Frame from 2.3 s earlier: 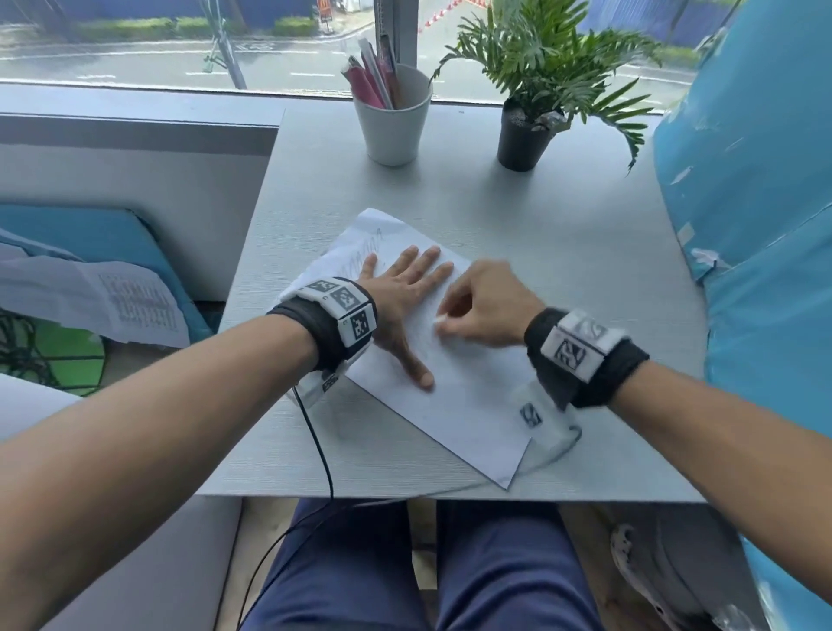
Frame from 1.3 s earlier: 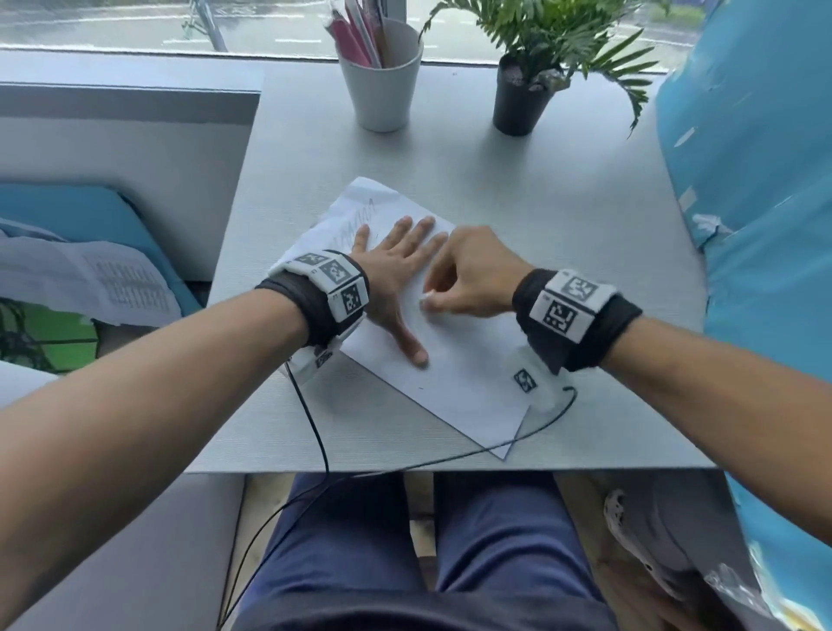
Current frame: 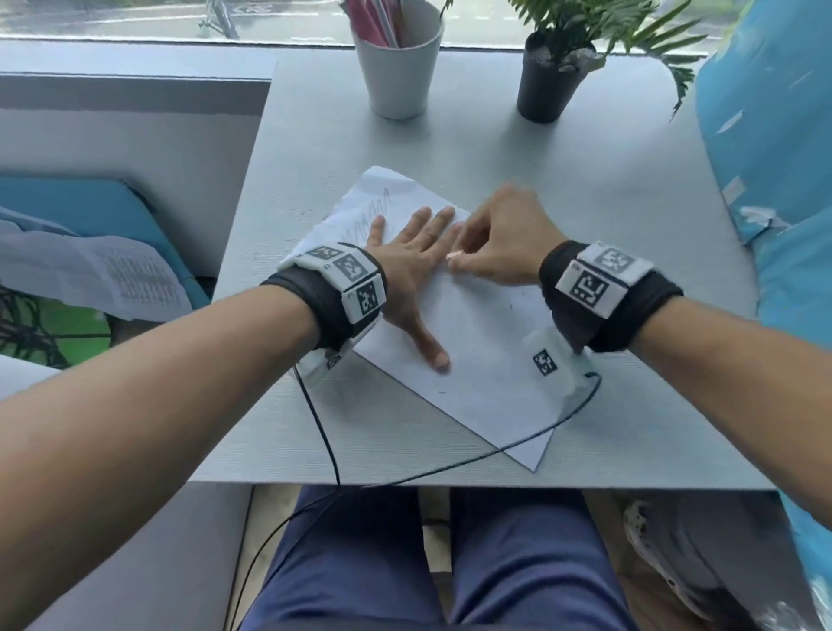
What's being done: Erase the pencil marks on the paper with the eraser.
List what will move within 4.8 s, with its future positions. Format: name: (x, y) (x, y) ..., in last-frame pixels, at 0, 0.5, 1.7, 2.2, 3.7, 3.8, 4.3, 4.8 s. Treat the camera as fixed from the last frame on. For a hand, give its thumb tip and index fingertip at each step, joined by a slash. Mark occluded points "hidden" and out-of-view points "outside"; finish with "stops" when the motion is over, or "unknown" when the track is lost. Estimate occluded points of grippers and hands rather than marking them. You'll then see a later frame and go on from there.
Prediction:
white sheet of paper: (452, 304) (452, 304) (452, 304) (441, 297) (399, 272) (399, 272) (399, 272) (404, 266)
small white eraser: (451, 259) (438, 288) (413, 312) (502, 247) (472, 233) (458, 253) (452, 254) (462, 256)
left hand: (450, 368)/(459, 219) (445, 368)/(459, 222) (401, 355)/(447, 223) (381, 343)/(452, 225) (463, 321)/(467, 210) (463, 321)/(466, 210) (464, 321)/(465, 211) (471, 310)/(459, 203)
right hand: (452, 262)/(458, 261) (442, 290)/(446, 286) (419, 310)/(417, 307) (501, 250)/(502, 241) (470, 238)/(467, 232) (463, 251)/(459, 247) (459, 246)/(453, 240) (467, 250)/(465, 245)

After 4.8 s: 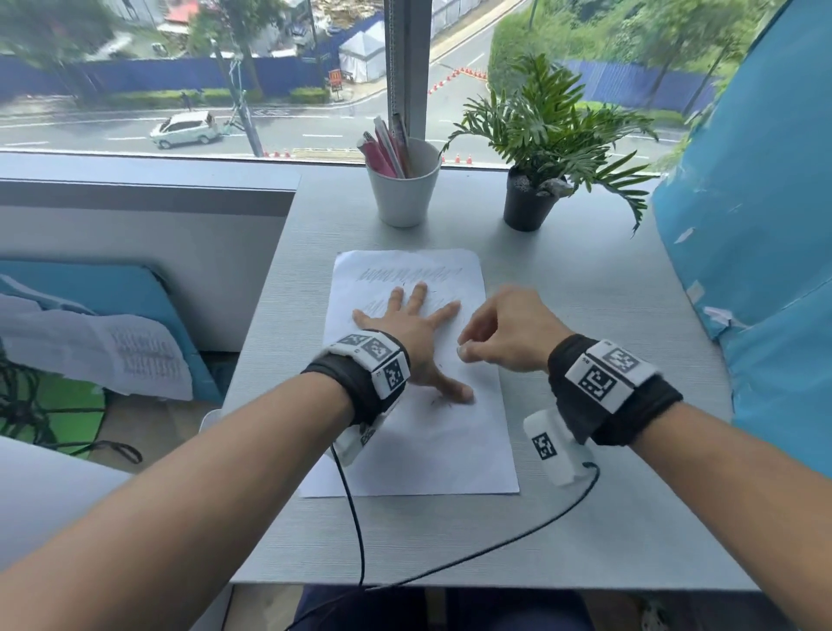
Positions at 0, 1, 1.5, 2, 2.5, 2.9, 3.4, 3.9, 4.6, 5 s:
white sheet of paper: (408, 359) (455, 377) (455, 377) (455, 377) (459, 376) (460, 360) stops
small white eraser: (462, 351) (459, 308) (443, 322) (448, 345) (483, 335) (478, 337) (457, 354) (459, 368) (455, 397) (482, 360)
left hand: (471, 401)/(457, 302) (441, 404)/(445, 301) (441, 405)/(444, 300) (442, 409)/(442, 300) (443, 407)/(443, 300) (441, 438)/(450, 334) (439, 445)/(452, 334) (444, 445)/(453, 332) (452, 441)/(452, 325) (450, 447)/(484, 341)
right hand: (466, 346)/(464, 342) (459, 309)/(460, 309) (445, 321)/(450, 319) (453, 347)/(449, 339) (485, 338)/(485, 333) (480, 338)/(476, 336) (457, 355)/(459, 356) (460, 368)/(460, 365) (460, 397)/(459, 392) (481, 363)/(484, 357)

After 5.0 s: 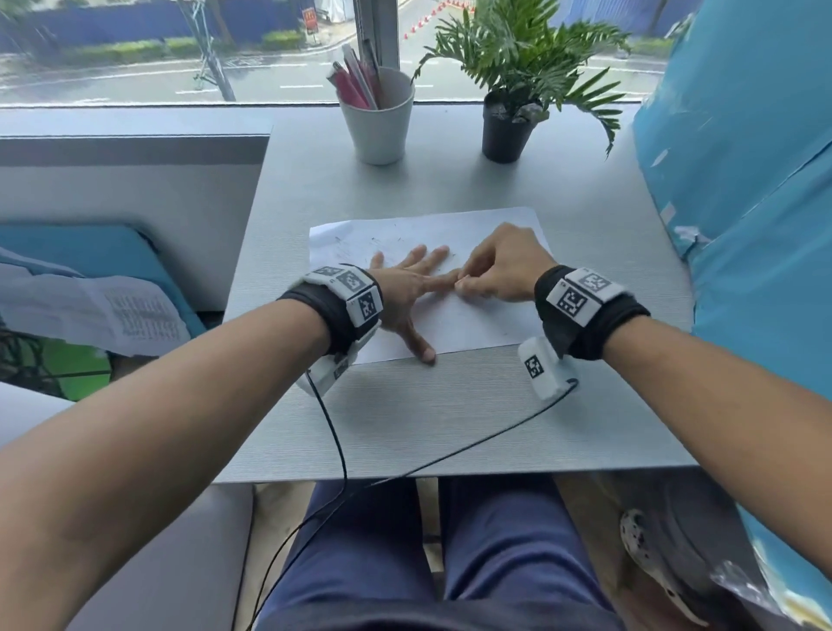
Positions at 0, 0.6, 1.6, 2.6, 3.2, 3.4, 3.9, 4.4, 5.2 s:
small white eraser: (459, 285) (466, 279) (455, 320) (456, 277) (443, 288) (472, 266) (496, 272) (496, 271) (475, 282)
left hand: (432, 364)/(462, 269) (439, 362)/(462, 263) (440, 361)/(463, 260) (444, 361)/(451, 253) (444, 361)/(453, 252) (444, 358)/(453, 254) (494, 381)/(513, 314) (447, 336)/(443, 269) (393, 356)/(408, 275)
right hand: (459, 287)/(461, 282) (463, 283)/(467, 280) (460, 322)/(462, 316) (455, 282)/(457, 279) (446, 286)/(445, 283) (472, 276)/(475, 273) (496, 278)/(498, 275) (495, 279)/(499, 275) (476, 284)/(474, 279)

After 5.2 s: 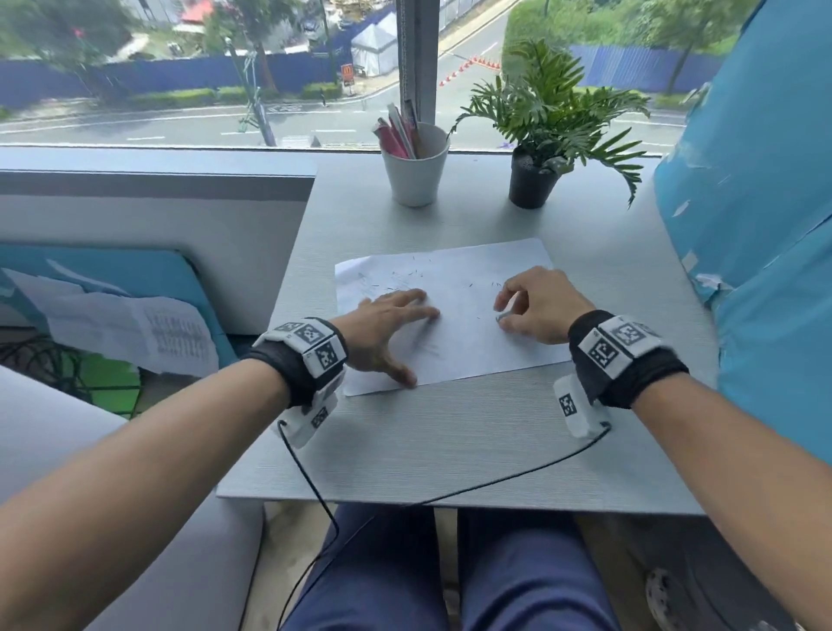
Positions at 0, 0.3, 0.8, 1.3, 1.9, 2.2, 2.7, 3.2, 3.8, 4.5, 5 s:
small white eraser: (501, 317) (436, 325) (435, 357) (434, 364) (430, 343) (447, 324) (440, 336) (433, 338) (438, 317) (417, 346) (411, 345)
left hand: (420, 385)/(437, 308) (415, 386)/(438, 305) (416, 388)/(437, 303) (415, 390)/(438, 305) (418, 392)/(440, 306) (420, 390)/(441, 307) (424, 390)/(442, 306) (424, 392)/(443, 305) (428, 391)/(435, 298) (431, 391)/(432, 294) (431, 389)/(422, 287)
right hand: (502, 320)/(500, 315) (439, 329)/(435, 322) (437, 354)/(433, 353) (436, 361)/(432, 357) (434, 342)/(431, 339) (446, 330)/(447, 326) (441, 335)/(440, 332) (434, 336)/(437, 333) (436, 322)/(441, 317) (423, 340)/(424, 340) (419, 338)/(420, 339)

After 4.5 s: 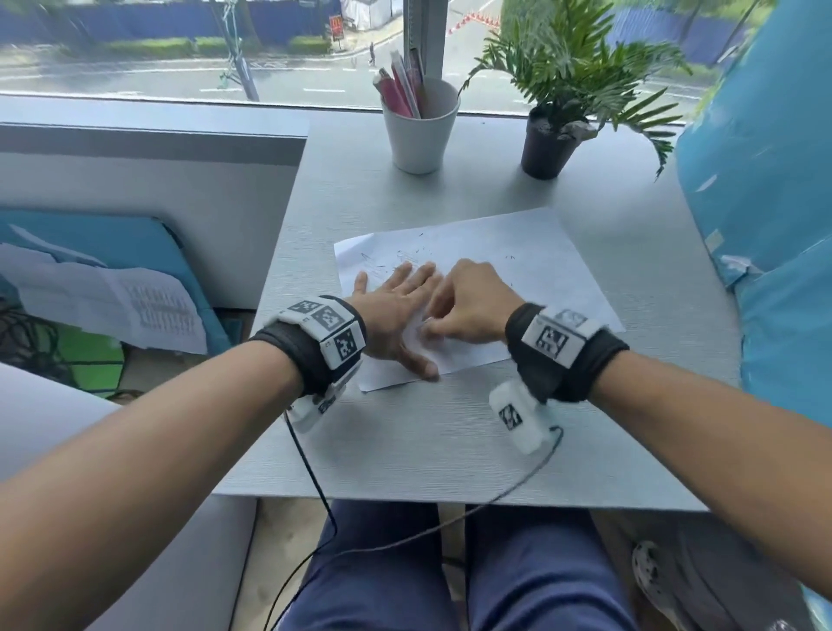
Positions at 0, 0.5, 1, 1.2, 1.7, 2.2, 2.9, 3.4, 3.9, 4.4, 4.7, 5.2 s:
small white eraser: (424, 330) (417, 329) (428, 306) (441, 284) (456, 299) (422, 322) (448, 294) (422, 319) (424, 313) (441, 273) (433, 282) (434, 277)
left hand: (439, 379)/(439, 273) (439, 377)/(428, 264) (442, 378)/(426, 264) (442, 377)/(426, 264) (445, 359)/(427, 265) (429, 363)/(431, 263) (433, 362)/(433, 261) (434, 363)/(431, 262) (433, 364)/(432, 262) (434, 363)/(432, 264) (435, 364)/(434, 263) (437, 361)/(426, 256)
right hand: (430, 324)/(432, 324) (427, 322)/(427, 323) (430, 307)/(432, 304) (441, 286)/(445, 282) (456, 300)/(462, 298) (427, 320)/(425, 323) (448, 300)/(449, 297) (430, 321)/(428, 319) (432, 311)/(431, 313) (442, 277)/(443, 276) (434, 281)/(437, 282) (432, 280)/(437, 276)

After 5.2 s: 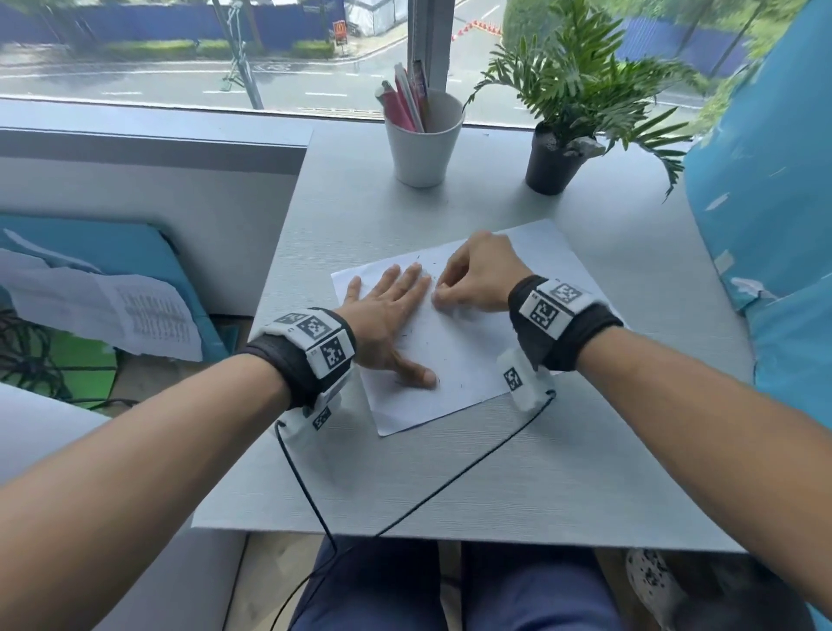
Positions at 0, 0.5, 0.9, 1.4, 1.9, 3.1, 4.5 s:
white sheet of paper: (474, 321) (474, 321) (478, 326) (440, 325) stops
small white eraser: (435, 298) (420, 322) (483, 322) (461, 312) (425, 353) (440, 331) (439, 366)
left hand: (437, 386)/(427, 274) (441, 384)/(429, 271) (434, 392)/(423, 300) (422, 404)/(431, 323) (423, 427)/(436, 297) (424, 428)/(444, 306) (426, 428)/(455, 307)
right hand: (434, 300)/(438, 297) (424, 320)/(430, 322) (487, 321)/(487, 323) (465, 306)/(460, 305) (426, 353)/(432, 349) (438, 333)/(449, 327) (442, 366)/(450, 360)

